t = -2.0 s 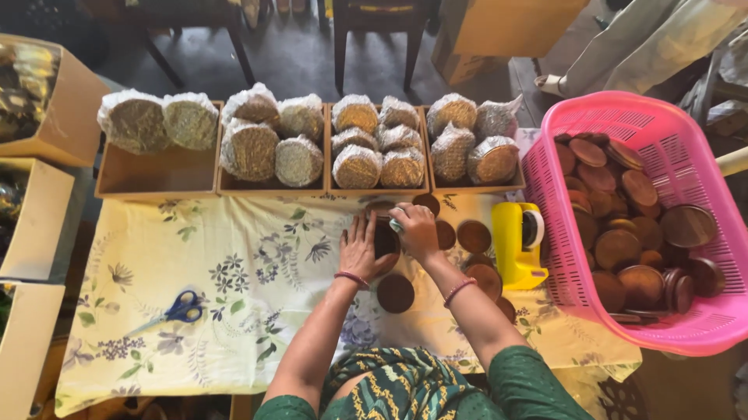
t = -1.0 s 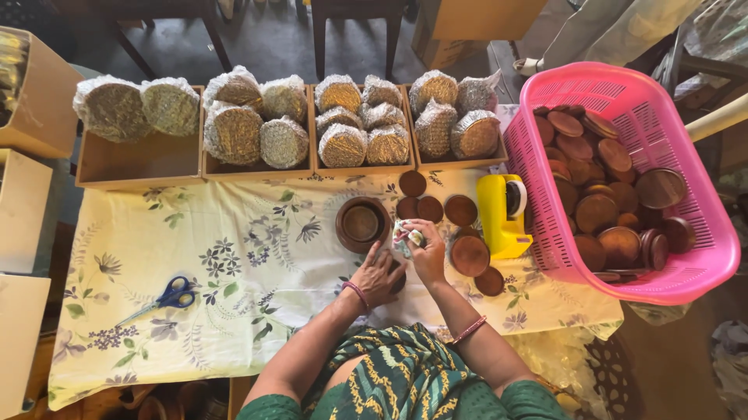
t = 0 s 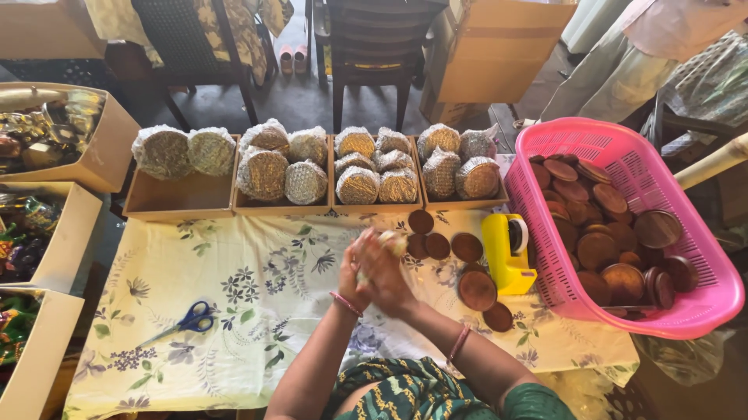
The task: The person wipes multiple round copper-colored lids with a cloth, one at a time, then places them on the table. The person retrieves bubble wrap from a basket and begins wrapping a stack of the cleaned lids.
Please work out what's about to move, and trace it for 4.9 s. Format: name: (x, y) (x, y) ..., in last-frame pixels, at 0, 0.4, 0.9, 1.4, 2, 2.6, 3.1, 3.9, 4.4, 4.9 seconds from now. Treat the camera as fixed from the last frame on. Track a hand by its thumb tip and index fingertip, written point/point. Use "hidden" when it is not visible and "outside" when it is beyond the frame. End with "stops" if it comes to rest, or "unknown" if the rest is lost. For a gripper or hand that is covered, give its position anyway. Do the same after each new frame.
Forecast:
crumpled patterned cloth: (388, 246) (397, 245) (380, 259) (384, 252) (377, 257) (388, 256) (393, 257) (385, 254) (385, 256) (377, 250)
left hand: (353, 242)/(371, 240) (366, 251)/(384, 242) (350, 242)/(369, 228) (360, 250)/(369, 230) (352, 244)/(369, 226) (348, 249)/(363, 234) (377, 253)/(379, 246) (373, 249)/(371, 249) (378, 252)/(373, 249) (354, 250)/(372, 240)
right hand: (359, 282)/(361, 245) (370, 272)/(370, 240) (367, 278)/(356, 258) (374, 262)/(369, 234) (354, 283)/(357, 246) (382, 270)/(370, 253) (396, 251)/(392, 245) (387, 255)/(386, 245) (383, 259)/(384, 248) (377, 257)/(370, 242)

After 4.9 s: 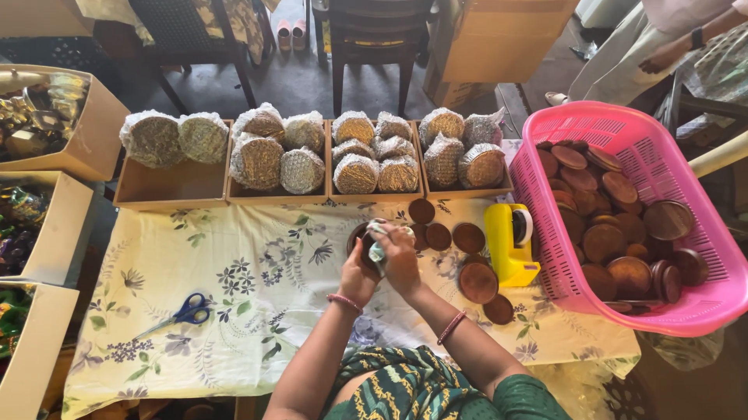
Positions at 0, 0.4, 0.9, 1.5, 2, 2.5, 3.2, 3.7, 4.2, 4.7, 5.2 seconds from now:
crumpled patterned cloth: (380, 239) (382, 246) (385, 237) (383, 245) (369, 281) (394, 274) (375, 269) (374, 272) (375, 252) (379, 250) (382, 248)
left hand: (355, 238)/(374, 229) (356, 239)/(373, 236) (359, 239)/(377, 236) (360, 240)/(374, 238) (359, 244)/(372, 246) (362, 240)/(380, 239) stops
right hand: (379, 247)/(372, 231) (382, 264)/(374, 255) (381, 262)/(373, 246) (379, 264)/(372, 251) (371, 279)/(368, 271) (390, 272)/(387, 263) (378, 274)/(375, 267) (380, 273)/(380, 267) (377, 273)/(373, 252) (381, 267)/(380, 245) (388, 261)/(383, 244)

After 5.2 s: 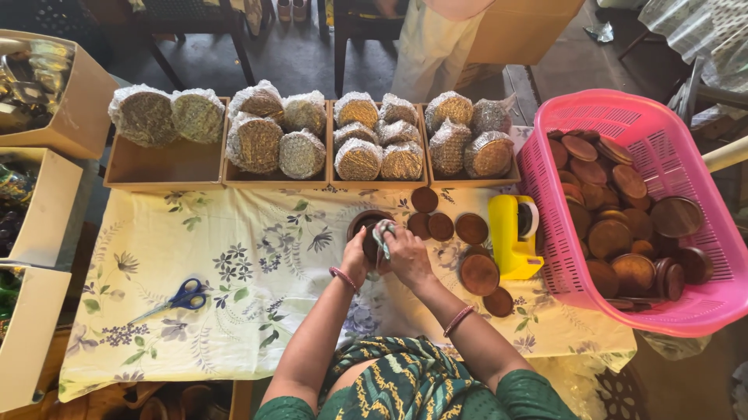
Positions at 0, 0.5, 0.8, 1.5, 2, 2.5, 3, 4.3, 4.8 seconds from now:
crumpled patterned cloth: (383, 236) (377, 254) (389, 237) (404, 217) (380, 230) (394, 221) (484, 220) (475, 257) (466, 238)
small round brown lid: (373, 246) (375, 241) (376, 241) (389, 223) (385, 226) (382, 228) (379, 230) stops
large round copper-brown lid: (478, 274) (478, 274) (478, 274) (478, 274) (478, 274) (478, 274) (478, 274) hidden (475, 213)
left hand: (363, 227)/(379, 227) (363, 226)/(377, 229) (368, 230)/(380, 227) (381, 227)/(393, 222) (364, 222)/(384, 216) (377, 225)/(399, 221) (400, 252)/(395, 223) (382, 260)/(382, 255) (377, 263)/(378, 249)
right hand: (389, 249)/(385, 232) (387, 265)/(380, 256) (392, 250)/(391, 234) (386, 230)/(412, 206) (374, 255)/(376, 230) (390, 237)/(401, 212) (479, 228)/(481, 213) (466, 278)/(483, 261) (473, 242)/(474, 231)

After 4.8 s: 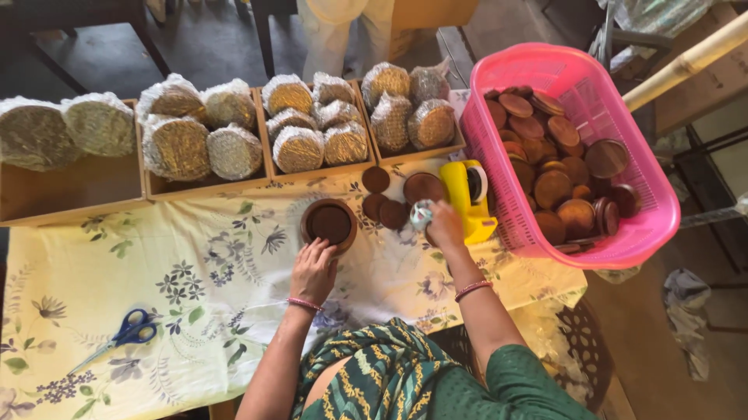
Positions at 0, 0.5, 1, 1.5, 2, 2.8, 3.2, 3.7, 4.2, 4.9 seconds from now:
crumpled patterned cloth: (421, 216) (423, 203) (317, 248) (327, 226) (322, 234) (337, 219) (328, 220) (324, 251) (338, 216) (409, 216)
small round brown lid: (426, 211) (428, 214) (309, 234) (318, 233) (326, 231) (327, 231) (324, 228) (320, 225) (336, 239) (325, 219)
left hand: (334, 260)/(332, 245) (333, 257)/(332, 250) (293, 216)/(321, 202) (306, 223)/(327, 218) (309, 222)/(325, 211) (308, 221)/(328, 207) (315, 219)/(330, 208) (298, 220)/(316, 202) (317, 222)/(337, 209) (349, 233)/(336, 203)
right hand: (427, 220)/(427, 208) (411, 221)/(428, 207) (328, 259)/(324, 237) (323, 244)/(323, 215) (333, 244)/(322, 239) (332, 237)/(329, 208) (327, 231)/(329, 197) (329, 254)/(321, 239) (332, 227)/(332, 203) (417, 215)/(417, 202)

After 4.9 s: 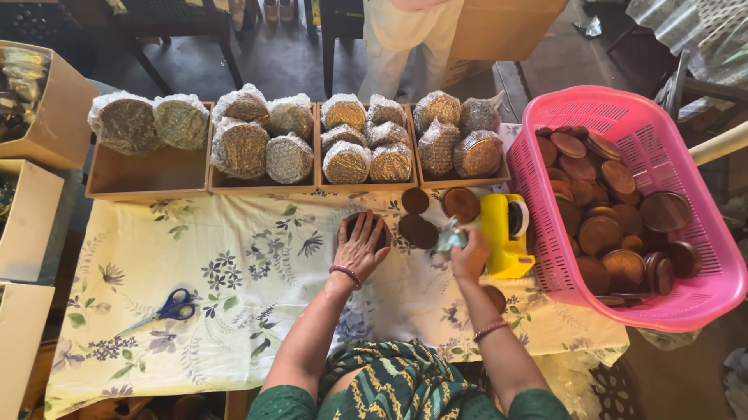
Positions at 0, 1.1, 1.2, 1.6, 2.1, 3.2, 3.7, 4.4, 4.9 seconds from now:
crumpled patterned cloth: (449, 240) (495, 197) stops
small round brown lid: (366, 232) (407, 200) stops
clear bubble wrap piece: hidden hidden hidden hidden hidden (525, 365) (537, 355) (513, 354) (510, 364)
left hand: (387, 249)/(379, 219) (411, 299)/(408, 278) (413, 302)/(410, 282) (464, 317)/(463, 295) (479, 334)/(481, 315) (494, 347)/(495, 346) (512, 359)/(523, 349) (504, 338)/(501, 338) (500, 352)/(506, 352)
right hand: (457, 241)/(459, 228) (504, 326)/(501, 320) (515, 328)/(512, 323) (550, 331)/(550, 328) (541, 333)/(541, 320) (543, 381)/(551, 376) (528, 366)/(548, 353) (561, 374)/(568, 365) (539, 383)/(542, 365)

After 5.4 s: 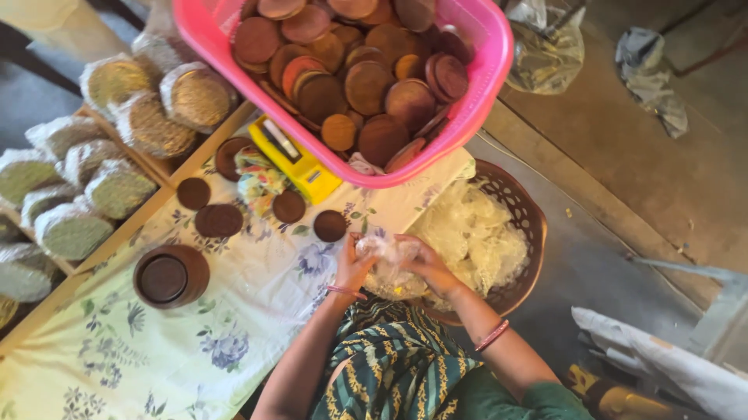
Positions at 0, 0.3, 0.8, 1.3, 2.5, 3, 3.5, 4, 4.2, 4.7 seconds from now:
clear bubble wrap piece: (389, 264) (358, 263) (286, 271) (239, 275) (217, 272) (175, 272) (126, 295) (200, 293) (200, 300) (139, 298)
left hand: (377, 251)/(369, 235) (339, 260)/(329, 238) (261, 271)/(260, 269) (242, 279)/(251, 279) (210, 304)/(206, 301) (233, 291)/(231, 287) (211, 301)/(204, 295) (164, 309)/(171, 308) (160, 317)/(158, 318) (195, 324)/(194, 319)
right hand: (410, 252)/(399, 235) (368, 237)/(372, 214) (297, 257)/(304, 253) (266, 273)/(274, 269) (273, 245)/(255, 242) (230, 301)/(201, 307) (210, 309)/(172, 305) (228, 283)/(231, 277) (229, 270)/(235, 272) (210, 292)/(182, 293)

